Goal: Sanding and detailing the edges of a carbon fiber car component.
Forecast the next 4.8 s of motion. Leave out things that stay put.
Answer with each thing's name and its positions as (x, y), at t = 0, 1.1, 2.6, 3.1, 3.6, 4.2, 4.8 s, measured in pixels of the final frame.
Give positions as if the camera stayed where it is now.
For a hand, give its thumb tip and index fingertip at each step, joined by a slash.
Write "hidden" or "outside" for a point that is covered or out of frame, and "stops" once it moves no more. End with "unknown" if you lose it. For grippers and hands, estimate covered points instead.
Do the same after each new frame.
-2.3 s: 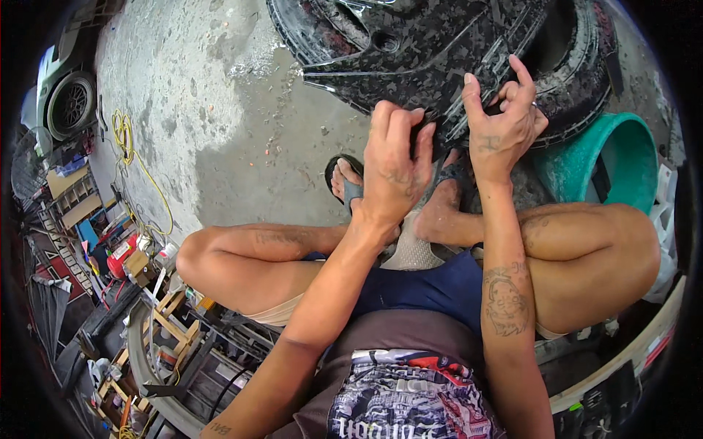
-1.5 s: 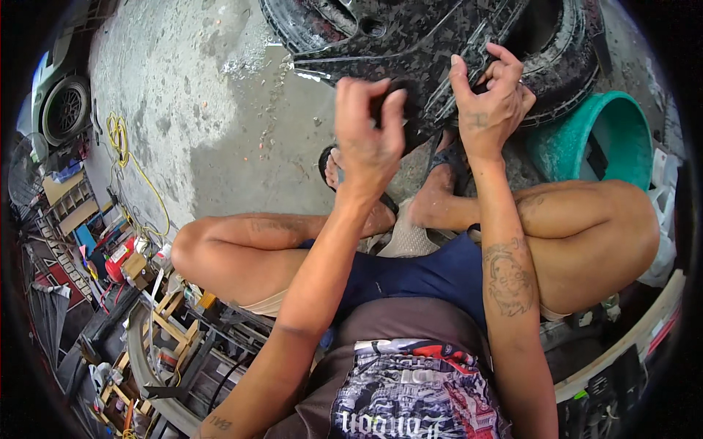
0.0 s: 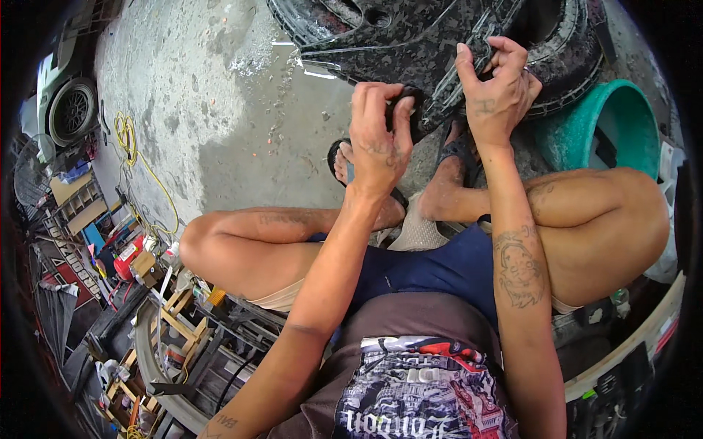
black sandpaper-wrapped sanding block: (398, 109) (404, 100) (400, 113) (393, 105) (397, 107) (408, 99) (413, 95)
left hand: (408, 105)/(402, 95) (409, 95)/(401, 87) (404, 100)/(399, 94) (402, 97)/(397, 93) (405, 99)/(400, 93) (401, 102)/(417, 88) (403, 96)/(422, 85)

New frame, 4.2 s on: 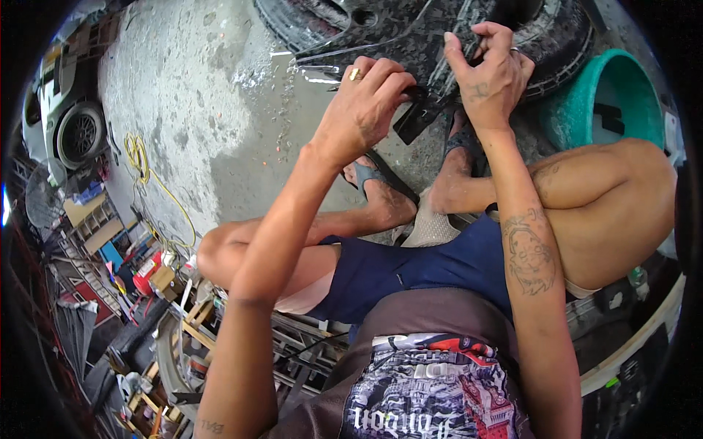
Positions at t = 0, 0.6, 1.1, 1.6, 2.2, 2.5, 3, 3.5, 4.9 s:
black forged carbon fiber car panel: (418, 21) (420, 21) (418, 21) (418, 23) (409, 23) (414, 19) (416, 17) outside (471, 22)
black sandpaper-wrapped sanding block: (404, 93) (408, 89) (404, 87) (368, 56) (402, 98) (398, 98) (388, 103) (380, 164) (435, 156)
left hand: (398, 97)/(411, 81) (399, 91)/(415, 78) (399, 89)/(409, 77) (374, 55)/(381, 41) (404, 91)/(399, 83) (404, 92)/(396, 83) (396, 90)/(389, 85) (367, 138)/(370, 131) (427, 170)/(416, 126)
right hand: (447, 37)/(476, 29) (445, 40)/(474, 30) (445, 40)/(474, 31) (444, 40)/(475, 31) (447, 36)/(476, 30) (447, 37)/(474, 30) (447, 36)/(476, 30) (495, 28)/(530, 24) (455, 150)/(460, 137)

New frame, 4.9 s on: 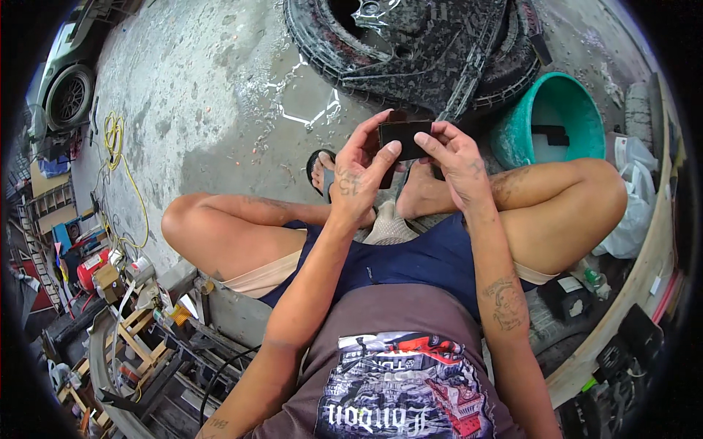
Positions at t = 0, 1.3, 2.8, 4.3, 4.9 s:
black forged carbon fiber car panel: (442, 42) (442, 42) (442, 42) (439, 44) (430, 30)
black sandpaper-wrapped sanding block: (403, 140) (399, 146) (403, 145) (416, 108) (404, 103)
left hand: (396, 144)/(390, 115) (378, 140)/(392, 136) (390, 140)/(397, 124) (418, 113)/(421, 89) (414, 111)/(407, 86)
right hand: (419, 137)/(424, 130) (412, 138)/(419, 142) (414, 138)/(414, 122) (455, 114)/(445, 124) (450, 76)/(437, 96)

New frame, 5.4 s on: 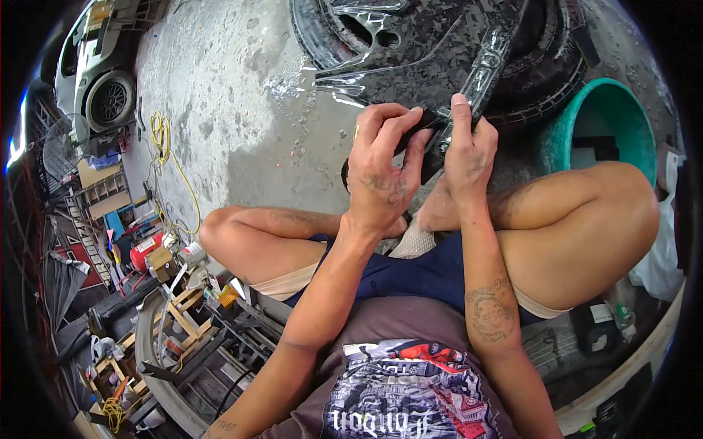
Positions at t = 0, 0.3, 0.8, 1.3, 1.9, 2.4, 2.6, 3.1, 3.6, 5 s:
black forged carbon fiber car panel: (437, 33) (438, 35) (452, 20) (490, 27) (509, 34) (511, 37) (510, 39) (509, 42) (511, 42) (517, 44)
black sandpaper-wrapped sanding block: (412, 130) (416, 128) (412, 91) (490, 113) (522, 133) (532, 139) (535, 138) (522, 132) (525, 132) (518, 112)
left hand: (423, 136)/(417, 113) (421, 136)/(422, 116) (403, 111)/(425, 69) (472, 129)/(512, 102) (500, 140)/(541, 124) (503, 140)/(542, 129) (510, 140)/(548, 129) (508, 139)/(544, 128) (501, 138)/(544, 129) (504, 119)/(540, 106)
right hand: (460, 93)/(448, 125) (460, 94)/(446, 124) (505, 88)/(475, 101) (563, 112)/(530, 123) (570, 121)/(535, 110) (579, 123)/(545, 113) (579, 122)/(545, 114) (581, 122)/(548, 108) (581, 120)/(547, 116) (580, 117)/(546, 119)

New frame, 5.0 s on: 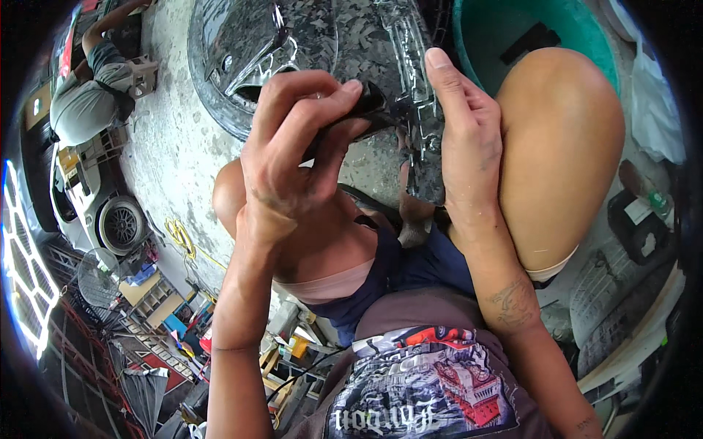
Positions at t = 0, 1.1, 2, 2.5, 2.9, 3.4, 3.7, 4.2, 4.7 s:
black forged carbon fiber car panel: (333, 37) (332, 38) (330, 40) (334, 38) (330, 39) (332, 41) (337, 42) (336, 47) (337, 56)
black sandpaper-wrapped sanding block: (354, 110) (350, 111) (373, 117) (394, 113) (354, 113) (389, 118) (393, 113) (331, 146) (343, 146)
left hand: (354, 121)/(361, 90) (359, 121)/(365, 91) (366, 131)/(379, 98) (368, 130)/(391, 100) (359, 124)/(366, 89) (371, 130)/(394, 97) (373, 130)/(393, 100) (343, 164)/(342, 109) (359, 199)/(387, 115)
right hand: (437, 50)/(406, 82) (435, 50)/(406, 79) (440, 51)/(405, 73) (438, 54)/(409, 83) (438, 50)/(407, 79) (440, 52)/(409, 71) stops

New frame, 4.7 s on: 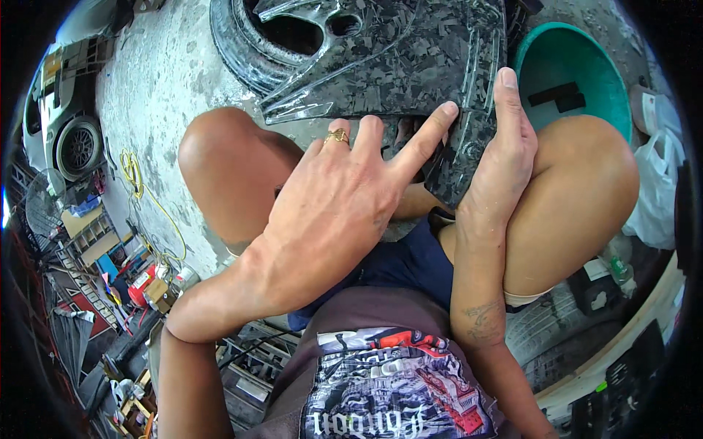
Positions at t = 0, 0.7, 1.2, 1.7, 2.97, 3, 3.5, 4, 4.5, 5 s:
black forged carbon fiber car panel: (411, 27) (405, 23) (401, 21) (401, 20) (351, 14) (347, 14) (334, 26) stops
black sandpaper-wrapped sanding block: (396, 117) (404, 123) (423, 118) (395, 109) (343, 149) (339, 149) (303, 130) (322, 116) (325, 118) (309, 121)
left hand: (374, 180)/(446, 106) (398, 138)/(400, 96) (412, 130)/(421, 99) (396, 125)/(400, 89) (353, 160)/(334, 128) (346, 158)/(327, 128) (311, 130)/(298, 115) (329, 124)/(318, 107) (330, 122)/(320, 107) (317, 115)/(308, 103)
right hand: (511, 74)/(470, 71) (501, 76)/(459, 71) (499, 74)/(457, 100) (496, 75)/(452, 97) (419, 88)/(402, 92) (409, 88)/(397, 92) (352, 100)/(359, 121) (350, 99)/(362, 125) (351, 98)/(363, 123) (351, 96)/(361, 119)

